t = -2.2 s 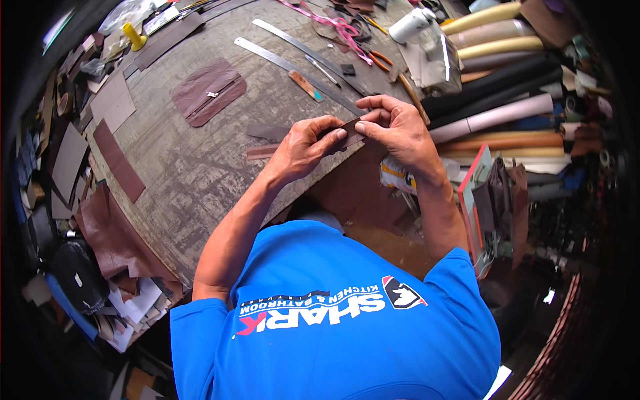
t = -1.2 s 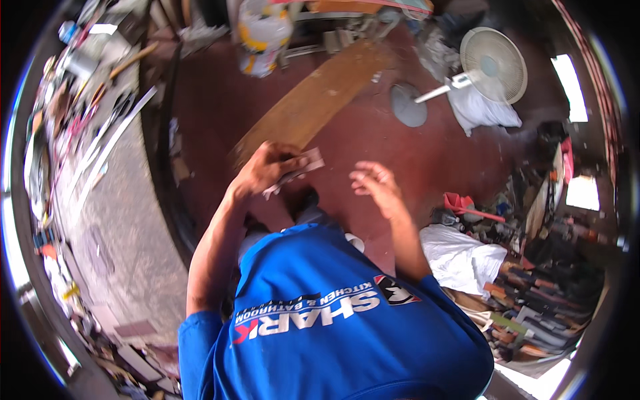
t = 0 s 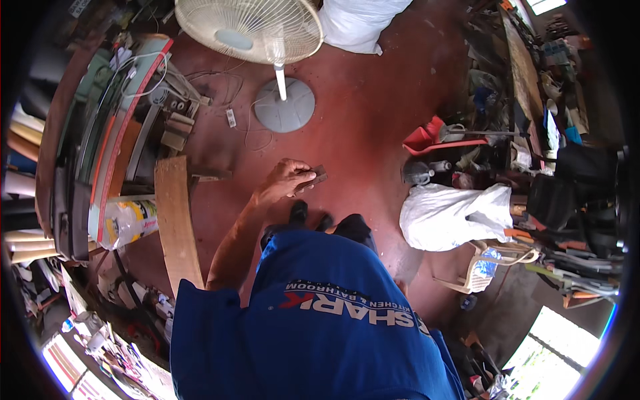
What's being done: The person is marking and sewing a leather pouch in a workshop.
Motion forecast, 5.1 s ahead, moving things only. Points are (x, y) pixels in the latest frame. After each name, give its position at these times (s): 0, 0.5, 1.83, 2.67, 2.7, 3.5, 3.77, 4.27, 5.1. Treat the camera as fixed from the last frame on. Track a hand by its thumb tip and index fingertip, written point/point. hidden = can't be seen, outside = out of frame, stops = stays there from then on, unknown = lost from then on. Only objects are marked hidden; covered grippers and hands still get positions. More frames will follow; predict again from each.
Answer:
brown leather zipper strip: (308, 181) (366, 78) outside outside outside (97, 17) (89, 20) outside outside
left hand: (314, 174)/(314, 177) (368, 75)/(366, 80) outside outside outside (97, 16)/(98, 17) (86, 20)/(87, 21) outside outside
right hand: (392, 262)/(389, 265) (434, 172)/(433, 176) outside outside outside outside outside outside outside

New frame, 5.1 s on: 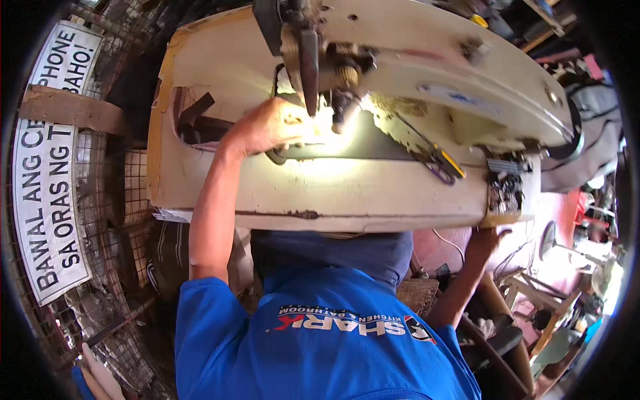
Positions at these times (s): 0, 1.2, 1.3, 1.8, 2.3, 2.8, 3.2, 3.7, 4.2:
left hand: (307, 135)/(306, 136) (310, 132)/(303, 137) (307, 131)/(301, 130) (304, 124)/(300, 116) (303, 123)/(300, 119) (303, 118)/(300, 116) (296, 124)/(301, 115) (295, 133)/(304, 123) (296, 132)/(303, 122)
right hand: (498, 223)/(487, 207) (322, 130)/(327, 126) (321, 126)/(329, 127) (314, 125)/(320, 116) (326, 134)/(325, 124) (330, 131)/(328, 116) (319, 126)/(329, 116) (327, 140)/(332, 134) (329, 144)/(322, 132)

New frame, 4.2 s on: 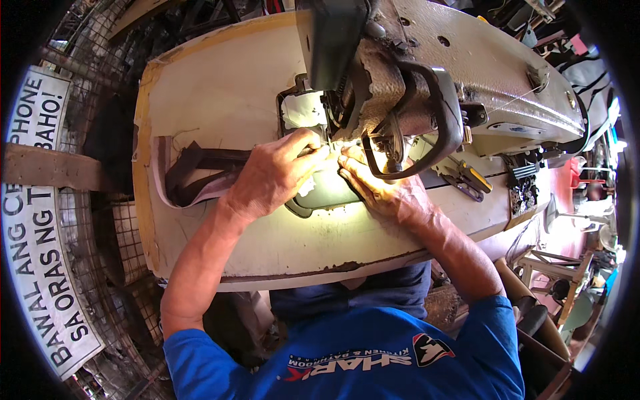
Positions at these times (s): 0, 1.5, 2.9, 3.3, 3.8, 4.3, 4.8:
left hand: (319, 168)/(326, 156) (311, 172)/(327, 156) (318, 167)/(326, 154) (318, 174)/(325, 155) (313, 170)/(319, 154) (301, 176)/(306, 147) (303, 178)/(302, 146)
right hand: (355, 176)/(346, 163) (359, 171)/(350, 160) (474, 189)/(492, 172) (366, 179)/(362, 171) (356, 184)/(359, 174) (352, 185)/(359, 177) (352, 186)/(358, 170)

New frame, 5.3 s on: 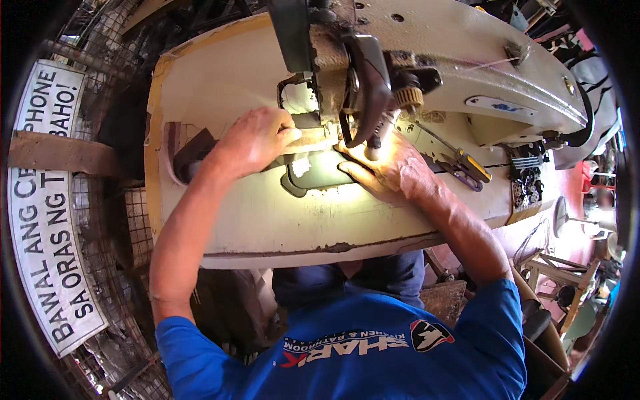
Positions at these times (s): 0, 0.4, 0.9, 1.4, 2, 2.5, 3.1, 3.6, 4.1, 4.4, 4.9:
brown leather zipper strip: (208, 150) (244, 164) (246, 161) (246, 161) (246, 158) (244, 154) (228, 148) (232, 149) (226, 150) (222, 149) (218, 149)
left hand: (292, 129)/(283, 131) (292, 131)/(273, 132) (296, 134)/(290, 127) (293, 133)/(287, 128) (292, 129)/(275, 126) (293, 130)/(275, 124) (311, 149)/(317, 135) (313, 160)/(322, 147) (308, 154)/(313, 139) (302, 154)/(310, 141) (295, 143)/(302, 133)
right hand: (348, 167)/(352, 151) (346, 163)/(342, 142) (352, 152)/(361, 143) (353, 161)/(345, 144) (348, 164)/(345, 144) (346, 165)/(346, 146) (346, 163)/(355, 154) (360, 158)/(362, 147) (355, 168)/(345, 150) (345, 175)/(334, 147) (325, 195)/(325, 153)

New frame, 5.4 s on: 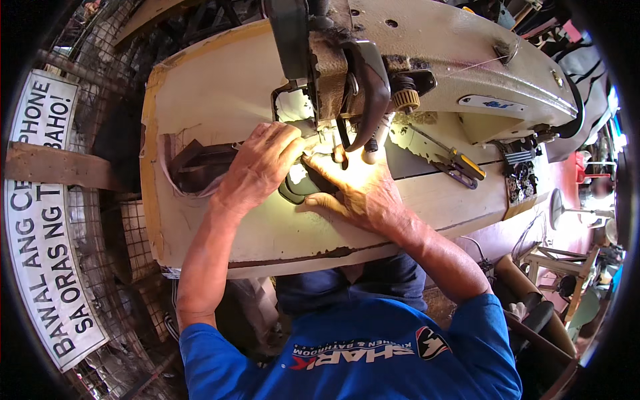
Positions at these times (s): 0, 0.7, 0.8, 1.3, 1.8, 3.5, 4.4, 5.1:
brown leather zipper strip: (218, 160) (220, 161) (219, 160) (225, 162) (226, 161) (247, 163) (251, 162) (232, 160)
left hand: (291, 158)/(302, 142) (294, 150)/(300, 134) (296, 154)/(304, 136) (308, 164)/(320, 148) (306, 167)/(316, 148) (242, 160)/(238, 147) (255, 178)/(234, 153) (309, 170)/(317, 150)
right hand: (309, 206)/(315, 159) (333, 197)/(327, 154) (331, 198)/(326, 151) (333, 198)/(333, 152) (345, 176)/(341, 150) (341, 180)/(332, 152) (344, 181)/(334, 153) (357, 167)/(360, 155)

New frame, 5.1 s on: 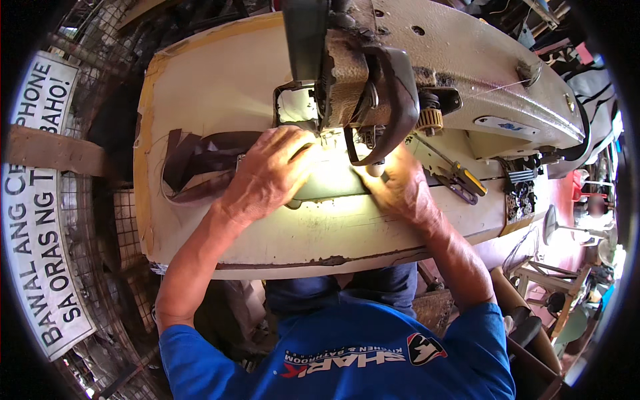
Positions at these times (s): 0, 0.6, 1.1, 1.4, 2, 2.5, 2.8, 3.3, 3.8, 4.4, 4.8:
brown leather zipper strip: (228, 158) (229, 155) (228, 155) (230, 154) (227, 148) (227, 149) (230, 146) (227, 147) (225, 150) (226, 152) (247, 150)
left hand: (308, 173)/(318, 153) (300, 173)/(315, 150) (305, 174)/(317, 155) (302, 179)/(313, 161) (304, 169)/(317, 149) (306, 163)/(316, 143) (308, 160)/(316, 143) (311, 156)/(314, 144) (316, 157)/(320, 140) (316, 156)/(321, 140) (236, 127)/(236, 109)
right hand: (358, 174)/(362, 162) (355, 181)/(353, 171) (346, 178)/(339, 156) (347, 180)/(347, 163) (343, 172)/(352, 161) (438, 179)/(455, 153) (493, 186)/(521, 173) (496, 189)/(511, 176) (495, 190)/(505, 177) (495, 189)/(510, 176) (498, 188)/(522, 178)

